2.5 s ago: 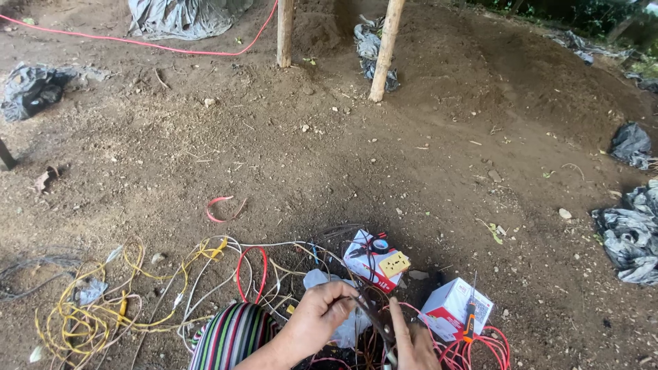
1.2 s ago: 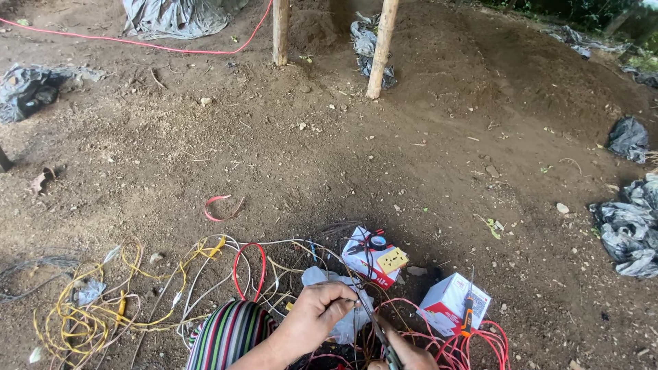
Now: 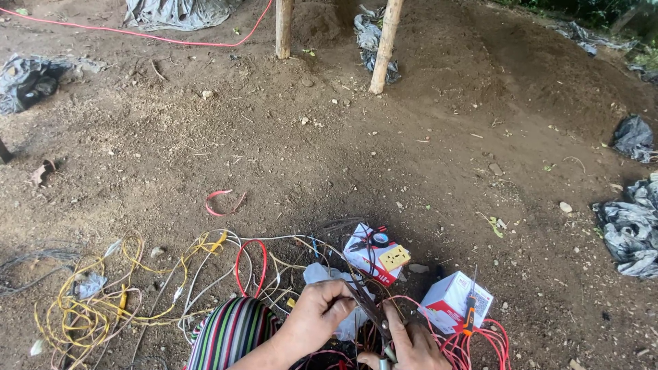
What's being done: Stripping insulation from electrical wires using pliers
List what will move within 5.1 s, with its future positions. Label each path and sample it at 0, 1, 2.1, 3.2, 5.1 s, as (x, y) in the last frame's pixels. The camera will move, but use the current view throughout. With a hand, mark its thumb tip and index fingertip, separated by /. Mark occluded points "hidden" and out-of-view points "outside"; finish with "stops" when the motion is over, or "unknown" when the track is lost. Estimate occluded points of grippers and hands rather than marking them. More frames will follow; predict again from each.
metal shears with pale green handles: (381, 325) (419, 316) (414, 325) (395, 321) hidden
red cable with black and white inner wires: (352, 299) (381, 337) (379, 326) (368, 301) (371, 310)
left hand: (349, 307)/(350, 310) (372, 339)/(378, 339) (378, 323)/(382, 324) (368, 307)/(367, 308) (370, 312)/(373, 315)
right hand: (357, 355)/(390, 303) (391, 348)/(401, 302) (400, 334)/(415, 302) (374, 350)/(409, 311) unknown

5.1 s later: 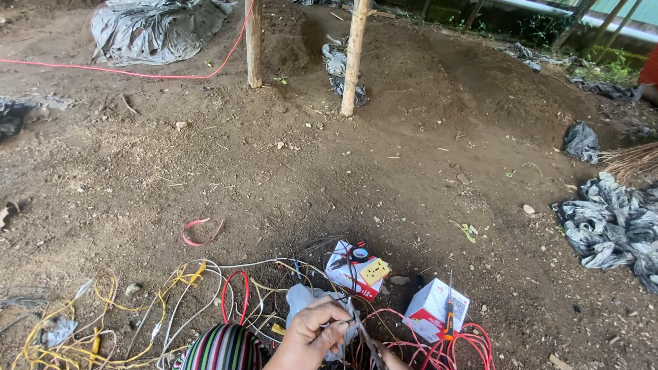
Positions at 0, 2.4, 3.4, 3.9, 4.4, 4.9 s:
red cable with black and white inner wires: (347, 322) hidden outside (367, 366) outside (372, 365)

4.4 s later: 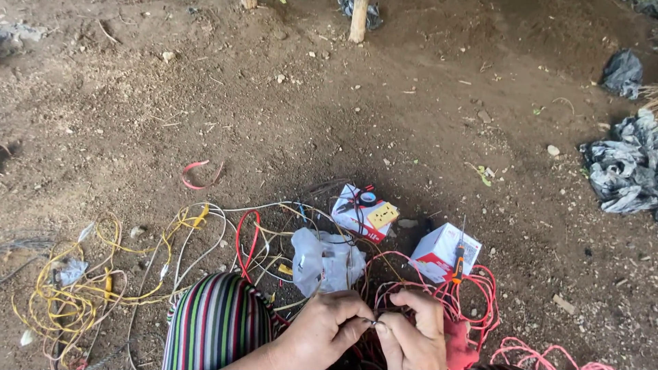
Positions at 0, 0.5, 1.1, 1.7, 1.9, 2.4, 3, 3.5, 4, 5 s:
metal shears with pale green handles: hidden hidden hidden hidden hidden hidden (404, 300) (383, 293) (381, 291) (378, 299)
red cable with black and white inner wires: (372, 323) (375, 316) (366, 303) (350, 271) (357, 270) (351, 261) (358, 270) (352, 270) (352, 272) (351, 277)
left hand: (360, 327)/(368, 324) (362, 328)/(370, 315) (356, 309)/(360, 300) (345, 271)/(352, 278) (343, 278)/(355, 271) (341, 270)/(350, 264) (349, 275)/(356, 271) (346, 279)/(351, 273) (347, 281)/(354, 275) (349, 284)/(351, 288)
right hand: (377, 325)/(380, 324) (387, 320)/(376, 312) (384, 303)/(383, 309) unknown

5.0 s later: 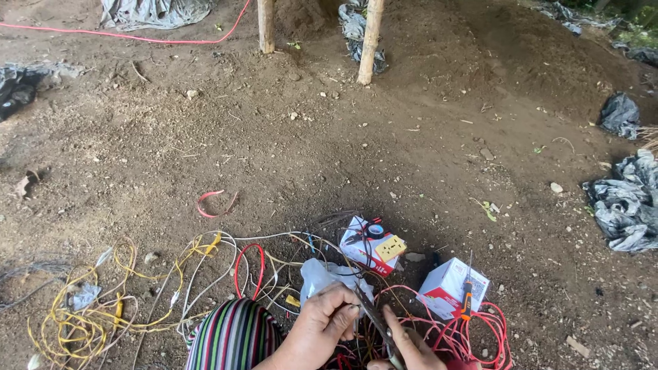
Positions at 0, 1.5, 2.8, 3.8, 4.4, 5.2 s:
metal shears with pale green handles: (382, 330) (384, 329) (446, 329) (432, 335) (421, 338) (427, 331)
red cable with black and white inner wires: (357, 304) (356, 306) (374, 324) (384, 342) (384, 343) (363, 313)
left hand: (354, 310)/(356, 314) (355, 316)/(354, 318) (365, 327)/(373, 325) (370, 346)/(375, 350) (377, 348)/(380, 343) (358, 323)/(363, 317)
right hand: (370, 367)/(388, 312) (368, 364)/(391, 308) (403, 347)/(422, 307) (398, 353)/(415, 307) (393, 347)/(408, 307) (399, 348)/(413, 312)

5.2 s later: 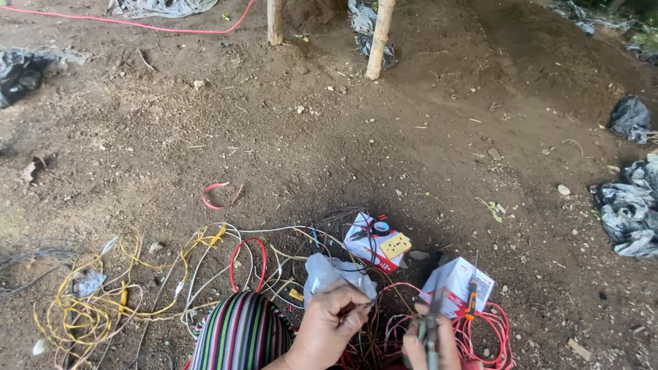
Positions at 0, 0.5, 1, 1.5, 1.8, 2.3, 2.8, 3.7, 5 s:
metal shears with pale green handles: (430, 324) (439, 312) (437, 340) (445, 314) (410, 321) (393, 320) (387, 326) (380, 334) (379, 332)
red cable with black and white inner wires: (368, 304) (386, 323) (383, 332) (387, 331) (369, 299) (361, 296) (357, 297) stops
left hand: (363, 314)/(368, 308) (380, 337)/(387, 327) (383, 343)/(386, 341) (385, 337)/(388, 335) (369, 305)/(372, 302) (364, 304)/(369, 302) (357, 308)/(367, 304) (358, 307)/(361, 311) (360, 310)/(365, 317)
right hand: (401, 339)/(416, 305) (397, 332)/(422, 298) (403, 336)/(418, 317) (404, 333)/(425, 295) (392, 341)/(410, 300) (364, 362)/(398, 304) (363, 361)/(392, 307) (388, 355)/(373, 323) (390, 351)/(378, 316)

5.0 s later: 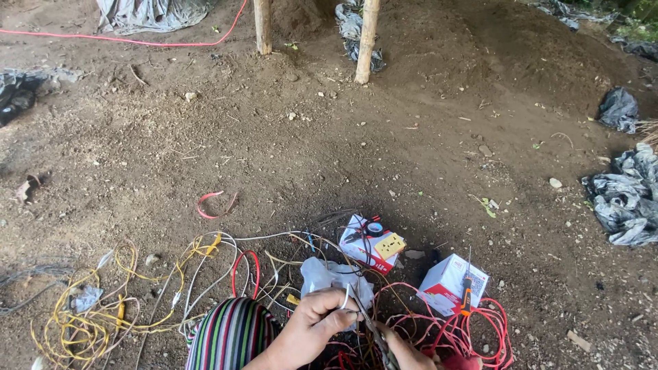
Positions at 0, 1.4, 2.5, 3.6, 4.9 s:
metal shears with pale green handles: (377, 337) (382, 332) (380, 335) (427, 340) (393, 322)
red cable with black and white inner wires: (349, 307) (343, 303) (343, 304) (365, 324) (348, 307)
left hand: (353, 315)/(357, 321) (347, 316)/(350, 316) (348, 315)/(352, 317) (364, 333)/(369, 330) (354, 315)/(358, 317)
right hand: (389, 356)/(375, 321) (368, 363)/(384, 319) outside/(381, 323) (395, 349)/(419, 314) outside/(398, 306)

